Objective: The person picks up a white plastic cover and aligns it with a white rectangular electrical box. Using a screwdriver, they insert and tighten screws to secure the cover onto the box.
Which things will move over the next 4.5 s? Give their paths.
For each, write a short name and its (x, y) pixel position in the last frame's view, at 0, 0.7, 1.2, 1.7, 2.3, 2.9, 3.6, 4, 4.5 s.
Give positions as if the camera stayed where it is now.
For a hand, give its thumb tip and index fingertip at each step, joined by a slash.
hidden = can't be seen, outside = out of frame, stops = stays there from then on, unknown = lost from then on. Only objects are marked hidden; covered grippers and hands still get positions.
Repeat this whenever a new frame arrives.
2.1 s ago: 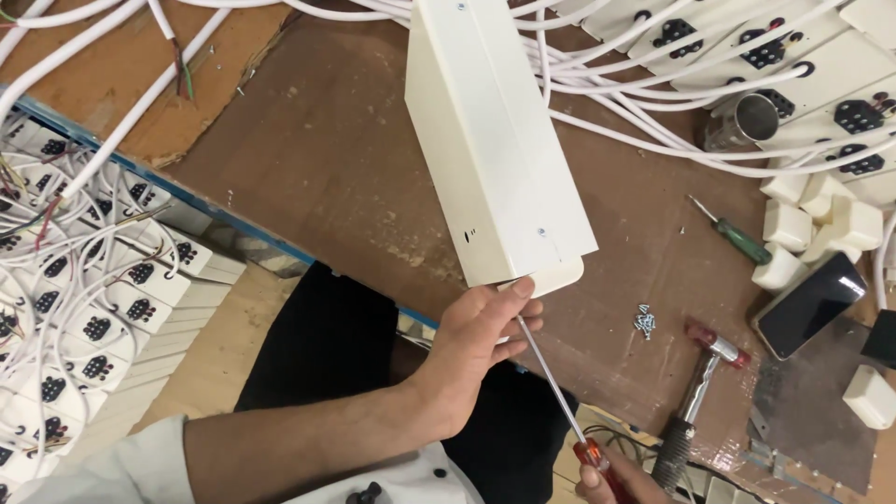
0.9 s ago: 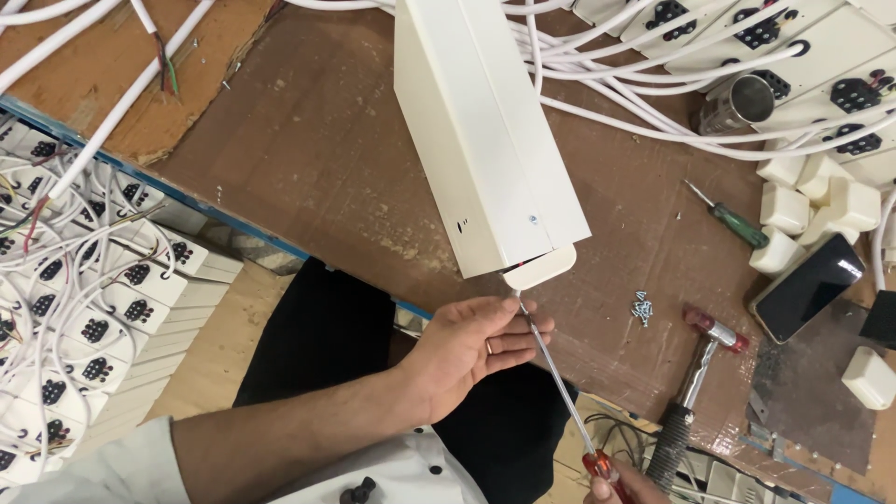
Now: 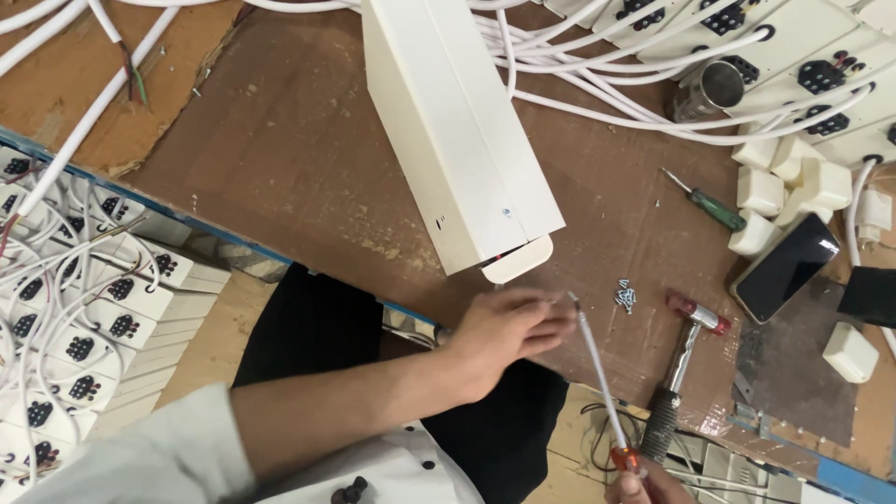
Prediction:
red-handled screwdriver: hidden hidden (602, 431) (607, 432) (583, 431) (569, 424) (581, 407) (572, 393) (572, 391)
left hand: (545, 309)/(561, 303) (555, 297)/(573, 301) (544, 298)/(562, 302) (541, 298)/(559, 305) (534, 314)/(549, 309) (499, 285)/(503, 286) (510, 284)/(510, 295) (510, 281)/(514, 289) (503, 273)/(511, 279)

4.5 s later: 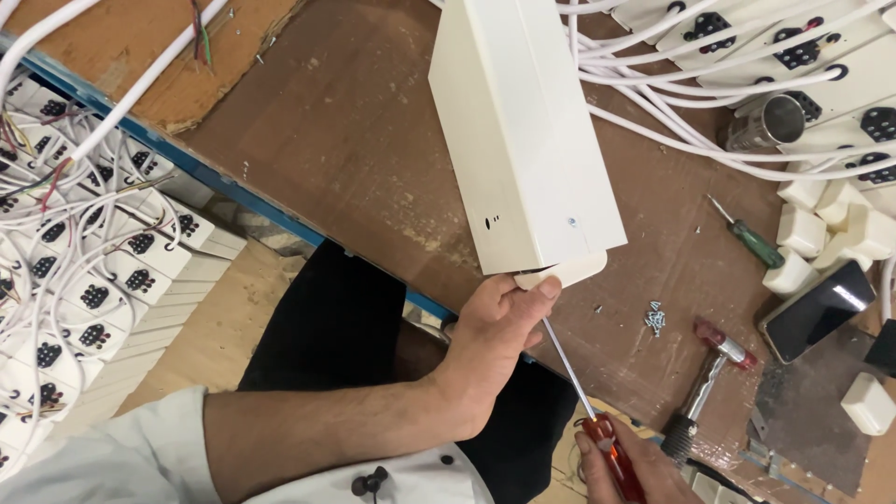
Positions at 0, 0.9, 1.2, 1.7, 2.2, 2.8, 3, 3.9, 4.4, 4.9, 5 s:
red-handled screwdriver: (589, 409) (570, 428) (556, 431) (556, 430) (537, 428) (516, 427) (540, 426) (517, 413) (512, 401) (520, 413) (522, 416)
left hand: (550, 284)/(549, 289) (540, 331)/(548, 338) (546, 334)/(557, 338) (544, 331)/(554, 338) (539, 319)/(549, 330) (532, 316)/(543, 329) (530, 310)/(537, 324) (530, 305)/(529, 311) (574, 169)/(569, 143) (583, 1)/outside outside
right hand: (588, 442)/(611, 418) (574, 469)/(603, 443) (585, 465)/(563, 462) (561, 477)/(559, 460) unknown

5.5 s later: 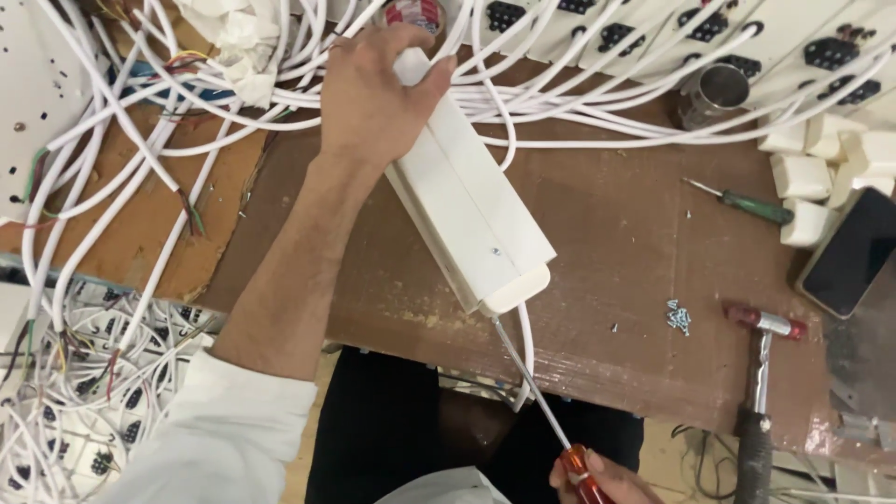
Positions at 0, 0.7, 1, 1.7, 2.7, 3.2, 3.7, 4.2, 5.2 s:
white rectangular electrical box: (456, 182) (450, 176) (451, 163) (464, 147) (465, 141) (463, 146) (463, 148) (456, 148) (447, 146)
red-handled screwdriver: (563, 440) (569, 425) (563, 434) (628, 366) (621, 364) (628, 360) (625, 364) (612, 365) (622, 362)
white plastic cover: (518, 288) (518, 288) (524, 282) (546, 238) (545, 231) (542, 240) stops
left hand: (446, 59)/(425, 40) (473, 115)/(465, 100) (525, 229)/(544, 219) (560, 216)/(563, 178) (549, 193)/(568, 158) (545, 190)/(557, 173) (547, 193)/(559, 174) (541, 194)/(552, 175) (534, 192)/(546, 173)
right hand: (579, 460)/(564, 464) (587, 459)/(584, 443) (591, 455)/(576, 454) (654, 398)/(645, 376) (641, 391)/(640, 371) (644, 394)/(649, 374) (646, 391)/(641, 378) (636, 398)/(629, 385) (653, 379)/(646, 379)

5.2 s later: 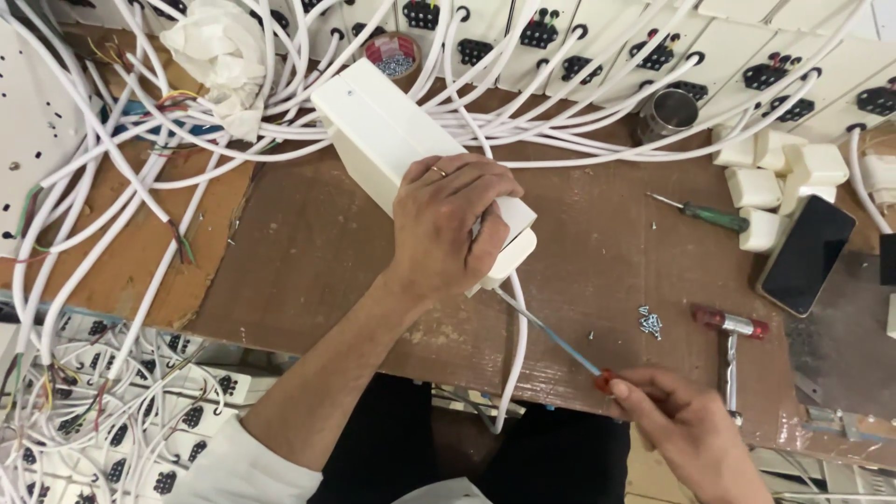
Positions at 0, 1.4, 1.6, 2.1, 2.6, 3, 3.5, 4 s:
red-handled screwdriver: (594, 371) (634, 340) (648, 333) (649, 335) (651, 335) (656, 335) (646, 336) (646, 331)
left hand: (498, 211)/(508, 194) (490, 211)/(500, 193) (487, 211)/(500, 193) (488, 212)/(498, 193) (520, 259)/(514, 204) stops
right hand: (623, 386)/(616, 387) (667, 356)/(661, 355) (682, 359)/(679, 350) (688, 338)/(683, 347) (675, 370)/(682, 335) (702, 354)/(698, 346) (684, 355)/(679, 342) (668, 368)/(682, 334)

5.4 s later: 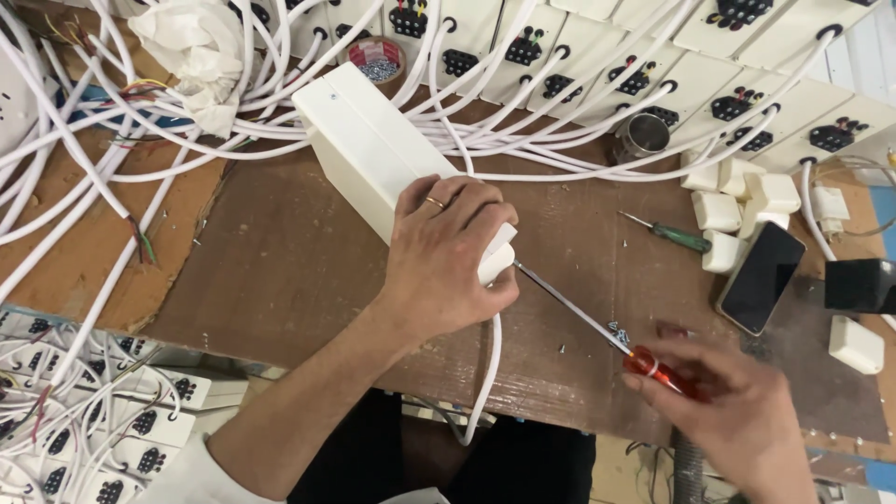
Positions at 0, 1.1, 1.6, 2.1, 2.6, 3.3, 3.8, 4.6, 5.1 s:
white rectangular electrical box: (398, 178) (401, 180) (443, 181) (438, 177) (417, 170) (408, 170) (405, 167) stops
red-handled screwdriver: (626, 351) (614, 362) (602, 385) (608, 388) (593, 398) (605, 391) (589, 392) (601, 385) (595, 390)
white plastic cover: (496, 263) (494, 267) (521, 270) (520, 270) (508, 264) (501, 264) (499, 262) stops
left hand: (504, 271)/(506, 223) (506, 269)/(509, 228) (507, 268)/(524, 238) (505, 271)/(520, 238) (496, 267)/(509, 235) (495, 265)/(506, 235) stops
right hand: (636, 387)/(640, 355) (633, 395)/(636, 368) (627, 429)/(636, 389) (625, 424)/(635, 383) (630, 414)/(605, 411) (621, 418)/(615, 408) (617, 406)/(611, 406) (617, 417)/(626, 392) (614, 412)/(613, 401)

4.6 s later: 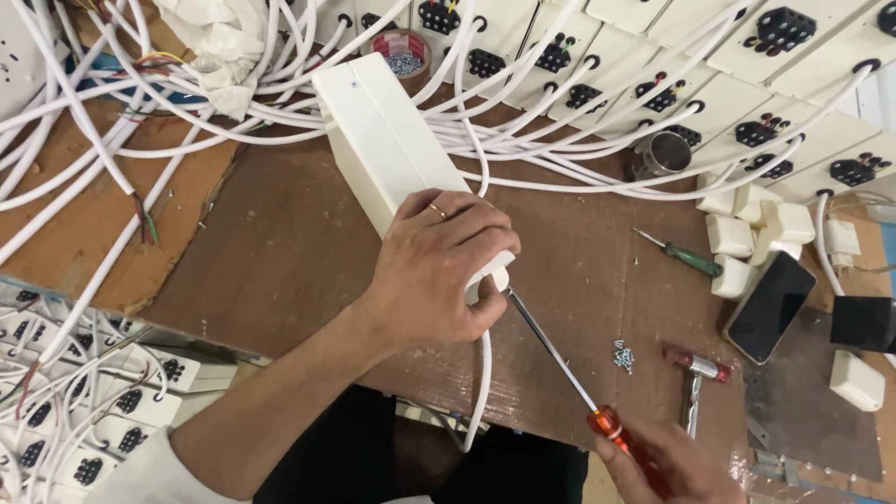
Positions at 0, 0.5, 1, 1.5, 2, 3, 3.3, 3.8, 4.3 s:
right hand: (606, 440)/(616, 415) (602, 434)/(602, 421) (603, 431)/(602, 418) (619, 435)/(595, 431) (612, 435)/(597, 427) (619, 408)/(615, 409) (604, 428)/(604, 408) (594, 443)/(587, 419) (606, 431)/(597, 427)

